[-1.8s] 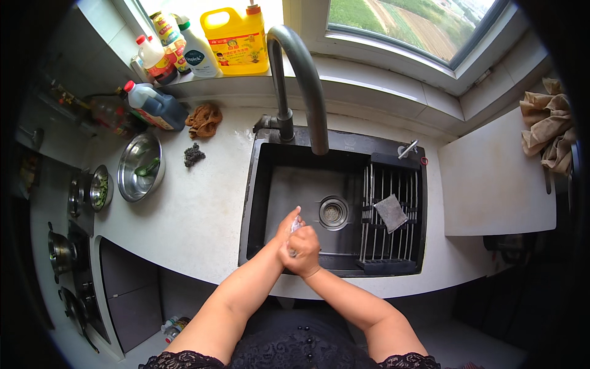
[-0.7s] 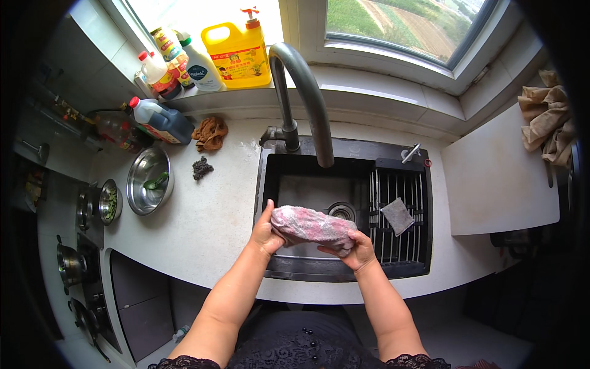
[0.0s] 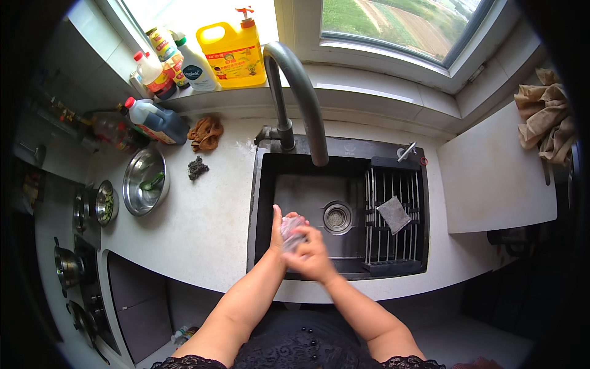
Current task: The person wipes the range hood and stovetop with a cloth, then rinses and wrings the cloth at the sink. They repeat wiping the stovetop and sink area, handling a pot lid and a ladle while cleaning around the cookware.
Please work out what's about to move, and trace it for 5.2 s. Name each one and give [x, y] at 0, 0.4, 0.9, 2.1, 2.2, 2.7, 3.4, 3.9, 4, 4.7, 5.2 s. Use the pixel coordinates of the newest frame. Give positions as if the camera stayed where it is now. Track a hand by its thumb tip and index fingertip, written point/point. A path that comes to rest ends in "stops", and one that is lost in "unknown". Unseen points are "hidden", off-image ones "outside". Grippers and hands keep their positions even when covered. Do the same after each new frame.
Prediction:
pink and white cloth: [293, 233] [306, 238] [301, 234] [322, 232] [317, 235] [310, 234] [313, 233] [310, 228] [318, 237] [302, 236] [315, 235]
left hand: [279, 206]/[294, 216] [308, 222]/[312, 228] [305, 218]/[308, 228] [308, 232]/[314, 221] [304, 215]/[323, 220] [305, 213]/[310, 223] [314, 213]/[316, 222] [311, 214]/[312, 222] [318, 215]/[318, 221] [304, 209]/[318, 222] [313, 218]/[316, 222]
right hand: [299, 246]/[303, 244] [313, 226]/[316, 231] [300, 232]/[303, 239] [328, 220]/[329, 216] [326, 224]/[324, 221] [313, 231]/[317, 233] [322, 224]/[326, 230] [311, 224]/[315, 230] [326, 213]/[328, 218] [299, 242]/[305, 237] [321, 226]/[324, 227]

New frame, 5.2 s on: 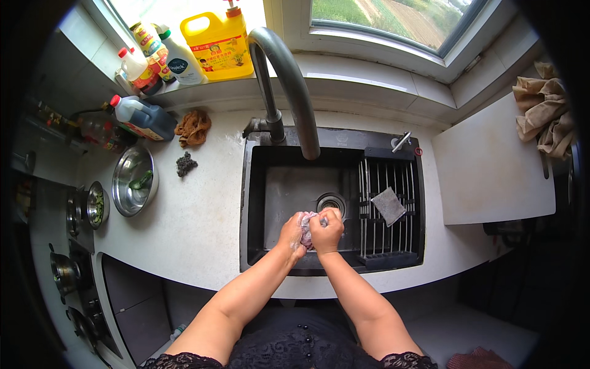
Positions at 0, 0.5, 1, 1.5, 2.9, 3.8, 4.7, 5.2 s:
pink and white cloth: [308, 229] [311, 227] [309, 237] [309, 229] [304, 205] [312, 196] [317, 193] [301, 188]
left hand: [305, 211]/[308, 215] [300, 205]/[315, 212] [327, 237]/[323, 231] [325, 237]/[325, 228] [282, 185]/[280, 186] [245, 131]/[237, 133] [313, 182]/[319, 193] [307, 179]/[316, 183]
right hand: [313, 219]/[317, 221] [319, 203]/[314, 206] [304, 207]/[297, 200] [303, 198]/[297, 195] [336, 219]/[332, 201] [312, 198]/[314, 190] [310, 200]/[314, 192] [298, 193]/[303, 190]

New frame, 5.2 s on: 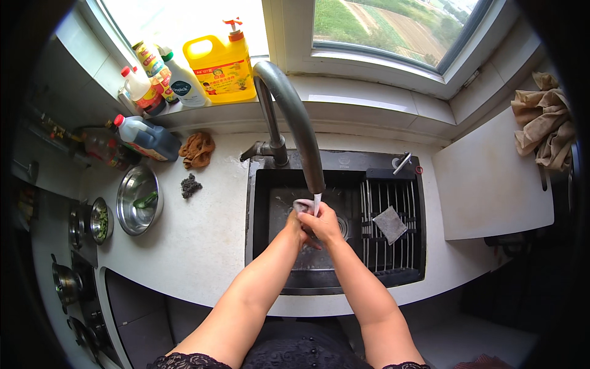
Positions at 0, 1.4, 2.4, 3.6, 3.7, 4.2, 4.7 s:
pink and white cloth: [305, 210] [308, 213] [316, 229] [312, 232] [313, 229] [316, 216] [308, 216]
left hand: [311, 201]/[320, 205] [291, 206]/[310, 207] [300, 215]/[311, 220] [307, 226]/[309, 222] [306, 226]/[305, 220] [307, 212]/[305, 212] [302, 213]/[308, 208]
right hand: [303, 216]/[307, 213] [297, 223]/[306, 225] [310, 223]/[317, 222] [317, 230]/[319, 222] [322, 227]/[322, 220] [317, 204]/[318, 193] [309, 248]/[306, 228]

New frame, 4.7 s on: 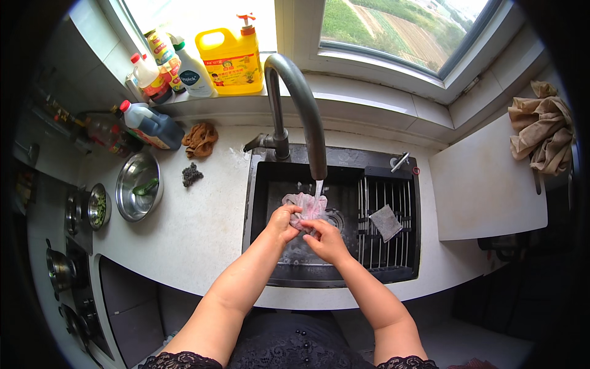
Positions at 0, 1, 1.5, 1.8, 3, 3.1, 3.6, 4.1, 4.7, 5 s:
pink and white cloth: [306, 208] [307, 218] [297, 207] [309, 209] [309, 215] [307, 223] [313, 239] [311, 227] [316, 221] [306, 234]
left hand: [300, 206]/[307, 202] [304, 212]/[310, 201] [274, 189]/[279, 192] [290, 193]/[297, 199] [300, 203]/[310, 214] [303, 209]/[314, 211] [317, 224]/[320, 234] [319, 250]/[317, 244] [316, 240]/[311, 236] [305, 224]/[308, 228]
right hand: [307, 239]/[303, 221] [311, 213]/[310, 201] [328, 213]/[324, 208] [323, 210]/[319, 205] [307, 213]/[308, 206] [312, 218]/[313, 208] [319, 217]/[315, 217] [303, 222]/[308, 218] [310, 219]/[314, 215] [315, 220]/[315, 213]

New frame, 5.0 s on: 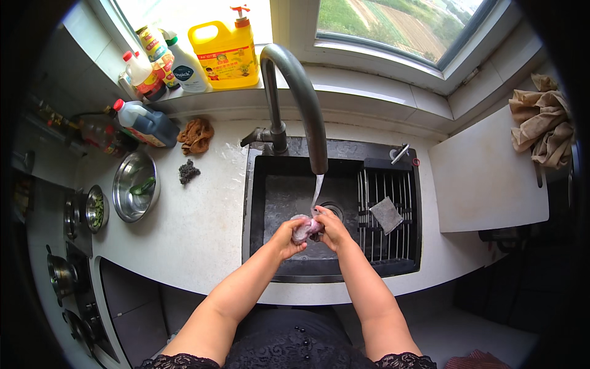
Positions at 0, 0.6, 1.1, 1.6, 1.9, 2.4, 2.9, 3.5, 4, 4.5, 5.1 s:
pink and white cloth: [306, 229] [314, 209] [309, 207] [315, 202] [322, 208] [330, 208] [307, 209] [316, 218] [301, 218] [305, 216] [306, 219]
left hand: [304, 218]/[308, 222] [290, 197]/[298, 206] [302, 207]/[313, 201] [284, 190]/[292, 191] [306, 198]/[302, 194] [292, 184]/[292, 194] [320, 225]/[317, 214] [298, 202]/[310, 203] [298, 203]/[306, 213] [300, 212]/[306, 216] [299, 202]/[303, 205]
right hand: [314, 214]/[315, 207] [312, 210]/[317, 200] [306, 218]/[313, 194] [345, 196]/[341, 198] [355, 198]/[351, 200] [363, 202]/[361, 197] [319, 195]/[308, 197] [321, 212]/[318, 209] [299, 223]/[306, 229] [303, 215]/[306, 222] [309, 202]/[308, 208]

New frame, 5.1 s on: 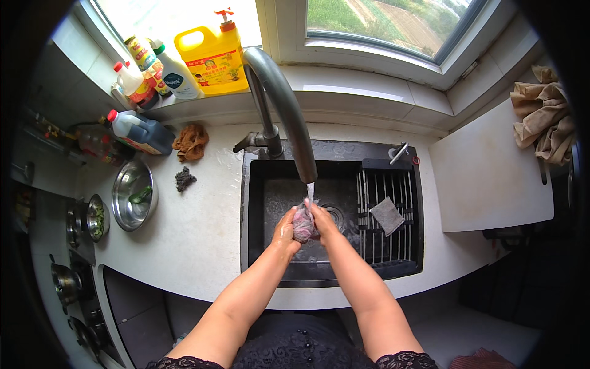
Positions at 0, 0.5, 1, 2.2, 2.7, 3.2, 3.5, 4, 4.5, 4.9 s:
pink and white cloth: [303, 223] [310, 215] [300, 206] [307, 218] [300, 223] [311, 219] [300, 218] [324, 216] [306, 218] [298, 215]
left hand: [295, 206]/[300, 209] [286, 212]/[295, 217] [295, 200]/[297, 195] [305, 208]/[306, 212] [281, 200]/[295, 207] [303, 213]/[309, 212] [283, 200]/[291, 196] [306, 200]/[308, 195] [281, 198]/[285, 198] [303, 230]/[310, 222]
right hand: [306, 206]/[305, 212] [312, 217]/[308, 202] [306, 208]/[312, 203] [306, 212]/[309, 219] [304, 217]/[302, 215] [312, 213]/[314, 196] [314, 216]/[314, 203] [351, 208]/[348, 207] [325, 205]/[325, 204] [305, 203]/[306, 200]

